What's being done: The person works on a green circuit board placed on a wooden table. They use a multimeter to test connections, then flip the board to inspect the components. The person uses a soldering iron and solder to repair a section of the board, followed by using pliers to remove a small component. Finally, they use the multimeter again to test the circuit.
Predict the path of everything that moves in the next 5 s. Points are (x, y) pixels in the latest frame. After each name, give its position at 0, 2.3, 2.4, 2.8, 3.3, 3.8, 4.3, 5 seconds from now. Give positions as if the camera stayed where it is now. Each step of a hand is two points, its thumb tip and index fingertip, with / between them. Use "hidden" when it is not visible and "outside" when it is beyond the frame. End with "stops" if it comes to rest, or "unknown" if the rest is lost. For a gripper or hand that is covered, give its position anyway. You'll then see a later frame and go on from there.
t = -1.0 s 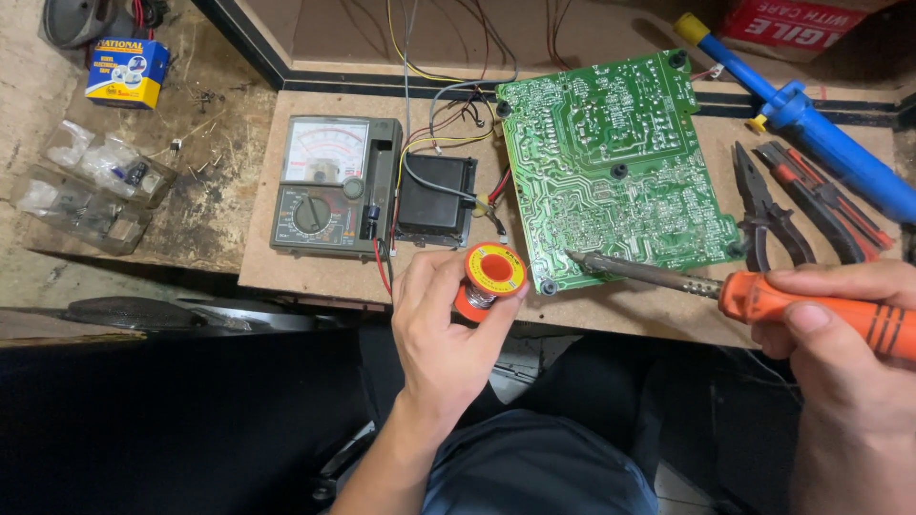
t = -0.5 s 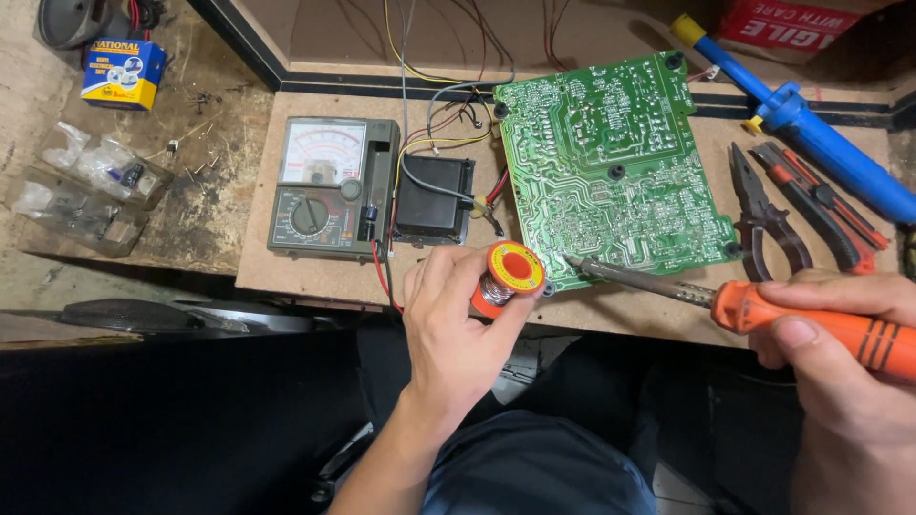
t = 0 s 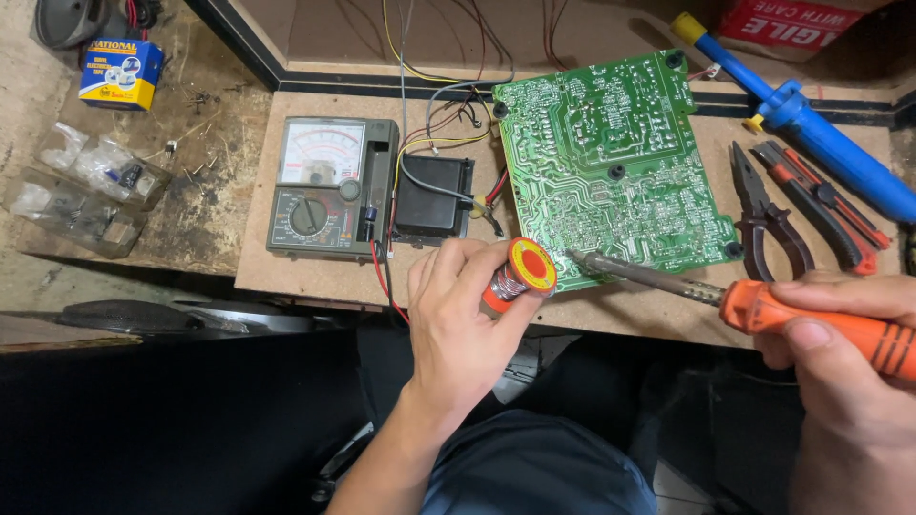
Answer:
orange solder spool with yellow label: (521, 275) (526, 357) (588, 388) (586, 391) (498, 273) (502, 267) (508, 266) (500, 269)
orange-handled soldering iron: (756, 308) hidden (879, 407) (701, 343) (759, 386) (704, 384) (707, 378) (734, 376)
left hand: (541, 284)/(515, 251) (560, 388)/(532, 336) (615, 407)/(590, 356) (615, 416)/(580, 357) (516, 282)/(488, 253) (518, 274)/(493, 245) (523, 275)/(496, 245) (515, 274)/(490, 245)

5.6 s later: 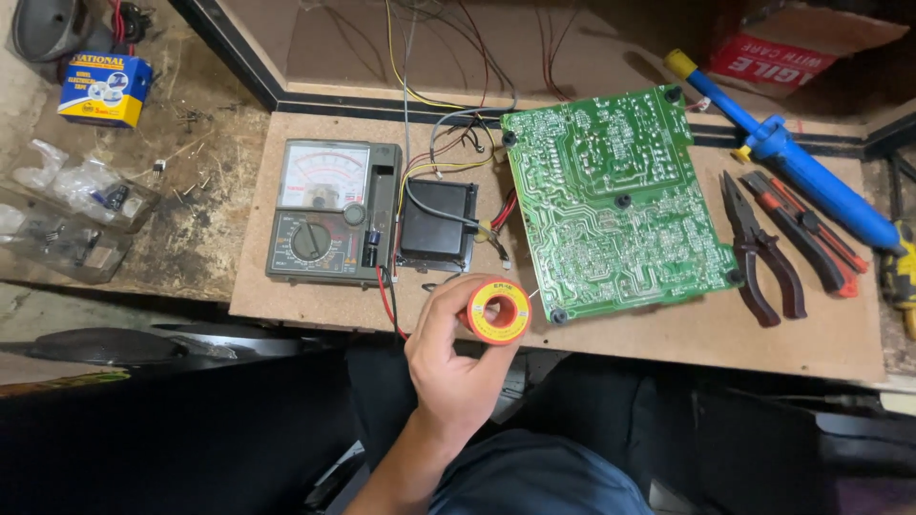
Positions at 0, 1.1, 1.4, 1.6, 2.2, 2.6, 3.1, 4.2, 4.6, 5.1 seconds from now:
orange solder spool with yellow label: (497, 310) (516, 317) (511, 292) (512, 292) (515, 291) (517, 291) (526, 288) (501, 288) stops
orange-handled soldering iron: hidden (757, 397) (727, 405) (719, 404) (722, 404) (723, 403) (717, 404) (726, 401) (722, 403) (737, 404)
left hand: (526, 308)/(495, 284) (541, 335)/(504, 301) (529, 301)/(496, 275) (530, 300)/(497, 277) (531, 298)/(498, 276) (535, 300)/(502, 274) (543, 297)/(511, 272) (521, 294)/(486, 271) stops
right hand: (842, 403)/(789, 398) (782, 464)/(774, 398) (768, 441)/(745, 390) (758, 435)/(738, 390) (760, 434)/(739, 383) (766, 431)/(747, 381) (758, 431)/(727, 379) (766, 440)/(738, 385) (759, 432)/(735, 383) (800, 440)/(767, 382)

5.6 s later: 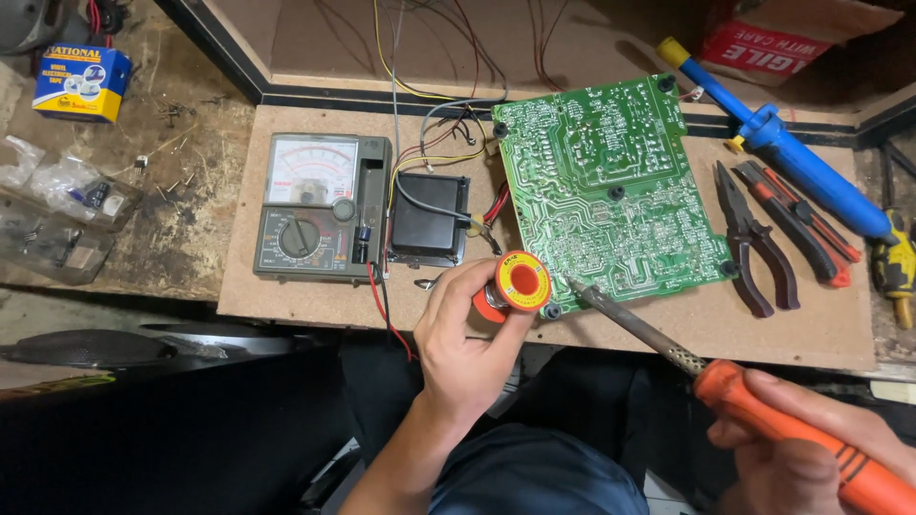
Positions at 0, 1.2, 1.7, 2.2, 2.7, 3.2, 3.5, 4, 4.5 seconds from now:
orange solder spool with yellow label: (517, 285) (497, 290) (467, 313) (597, 429) (620, 434) (533, 309) (534, 296) (542, 294) (546, 292)
orange-handled soldering iron: (736, 393) (755, 392) (735, 389) (716, 387) (699, 385) (782, 355) (758, 352) stops
left hand: (532, 293)/(501, 267) (516, 298)/(481, 271) (497, 324)/(453, 294) (634, 464)/(589, 399) (663, 456)/(612, 391) (557, 322)/(527, 289) (553, 309)/(526, 277) (560, 304)/(534, 274) (562, 300)/(536, 273)
right hand: (797, 428)/(754, 373) (866, 434)/(794, 373) unknown

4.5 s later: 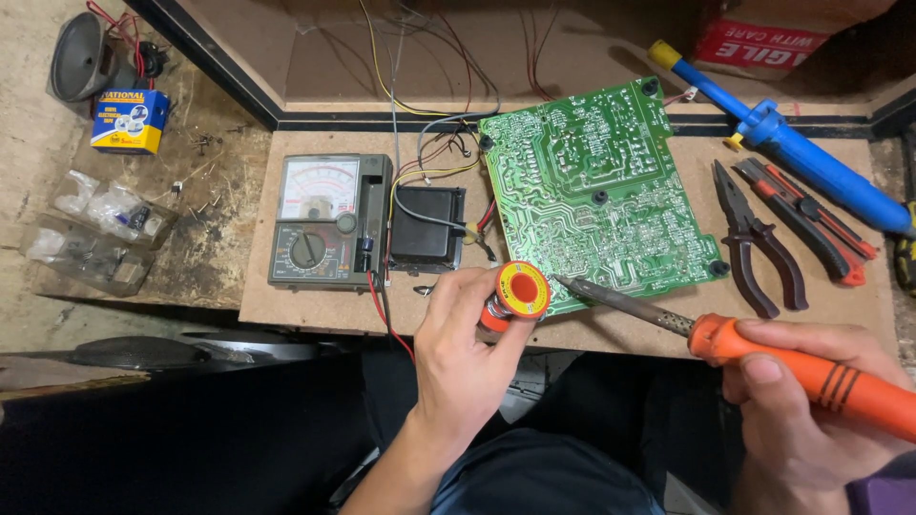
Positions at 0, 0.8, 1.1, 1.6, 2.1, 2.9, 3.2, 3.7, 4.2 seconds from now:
orange solder spool with yellow label: (517, 293) (523, 285) (518, 287) (532, 280) (533, 279) (474, 330) (571, 419) (525, 382) (495, 319)
orange-handled soldering iron: (730, 343) (728, 344) (726, 344) (728, 346) (730, 350) (742, 352) (638, 375) (702, 357) (719, 375)
left hand: (533, 300)/(505, 275) (530, 299)/(509, 265) (532, 299)/(504, 266) (529, 297)/(520, 257) (532, 299)/(518, 256) (514, 343)/(480, 312) (621, 441)/(575, 391) (558, 401)/(528, 354) (516, 322)/(481, 300)
right hand: (754, 342)/(763, 321) (735, 345)/(752, 323) (730, 342)/(748, 321) (721, 343)/(737, 318) (717, 343)/(731, 321) (763, 384)/(776, 341) (619, 417)/(637, 399) (685, 413)/(707, 382) (742, 382)/(752, 358)

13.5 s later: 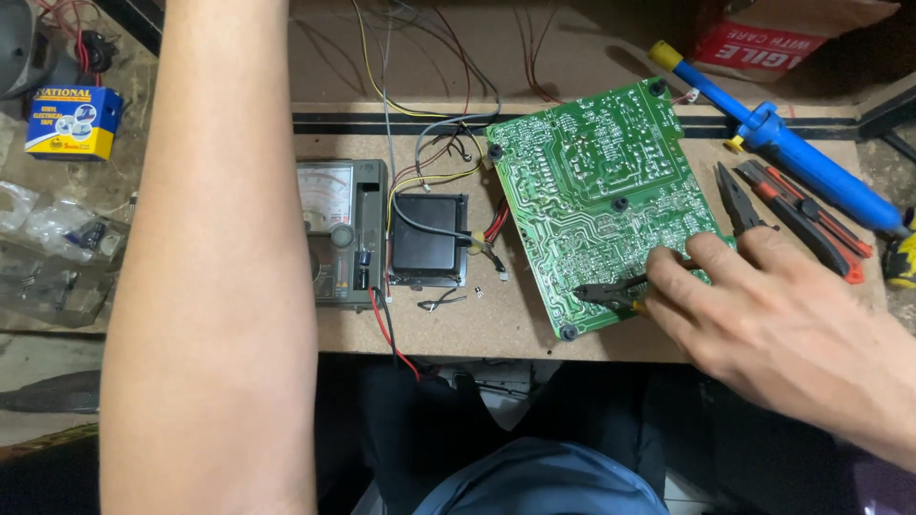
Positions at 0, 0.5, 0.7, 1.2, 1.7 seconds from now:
yellow-handled cutting pliers: (640, 293) (635, 295) (796, 261) (843, 263) (843, 263)
red and black multimeter test leads: (395, 351) (395, 351) (395, 351) (395, 351) (408, 460)
right hand: (669, 311)/(685, 305) (666, 310)/(669, 300) (774, 248)/(816, 270) (772, 395)/(739, 385) (534, 447)/(527, 442)

